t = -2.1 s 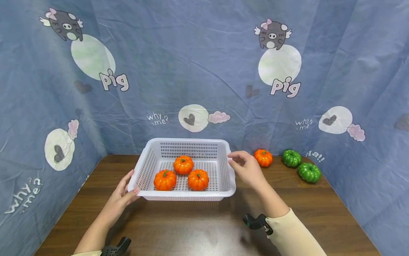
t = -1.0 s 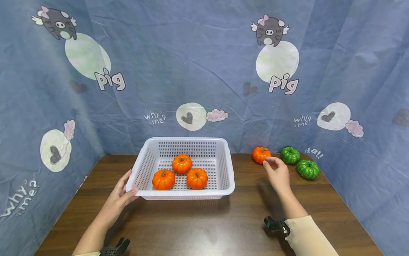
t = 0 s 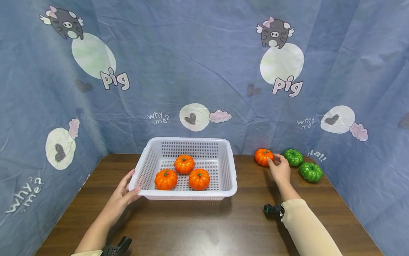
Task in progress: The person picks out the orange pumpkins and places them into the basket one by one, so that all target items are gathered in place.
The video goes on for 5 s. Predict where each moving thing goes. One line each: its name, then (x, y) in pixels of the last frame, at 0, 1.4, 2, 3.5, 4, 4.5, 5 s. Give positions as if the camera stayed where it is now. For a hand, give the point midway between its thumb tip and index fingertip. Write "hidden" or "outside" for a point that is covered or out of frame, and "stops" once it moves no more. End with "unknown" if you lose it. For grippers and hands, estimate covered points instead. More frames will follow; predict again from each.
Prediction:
small orange pumpkin: (264, 157) (264, 157) (265, 159) (269, 161) (258, 160) (244, 153) (228, 149)
right hand: (265, 156) (262, 156) (264, 158) (267, 160) (257, 158) (244, 152) (227, 147)

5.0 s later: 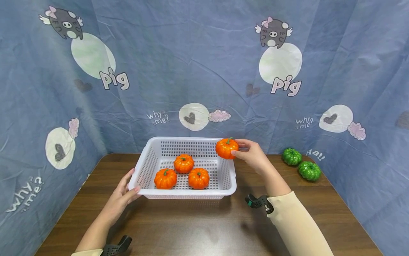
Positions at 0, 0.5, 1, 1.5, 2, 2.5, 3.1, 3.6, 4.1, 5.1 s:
small orange pumpkin: (227, 149) (216, 151) (209, 151) (206, 154) (205, 157) (203, 160) stops
right hand: (226, 146) (214, 147) (205, 147) (202, 150) (201, 153) (199, 157) (200, 156) (203, 147) (206, 148) (226, 159)

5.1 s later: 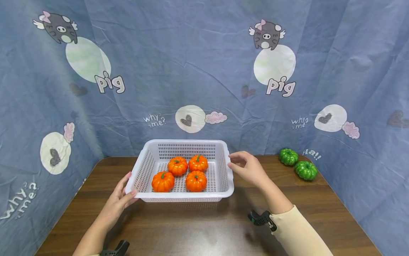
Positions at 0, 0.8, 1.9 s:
right hand: (222, 161) (245, 163) (280, 170)

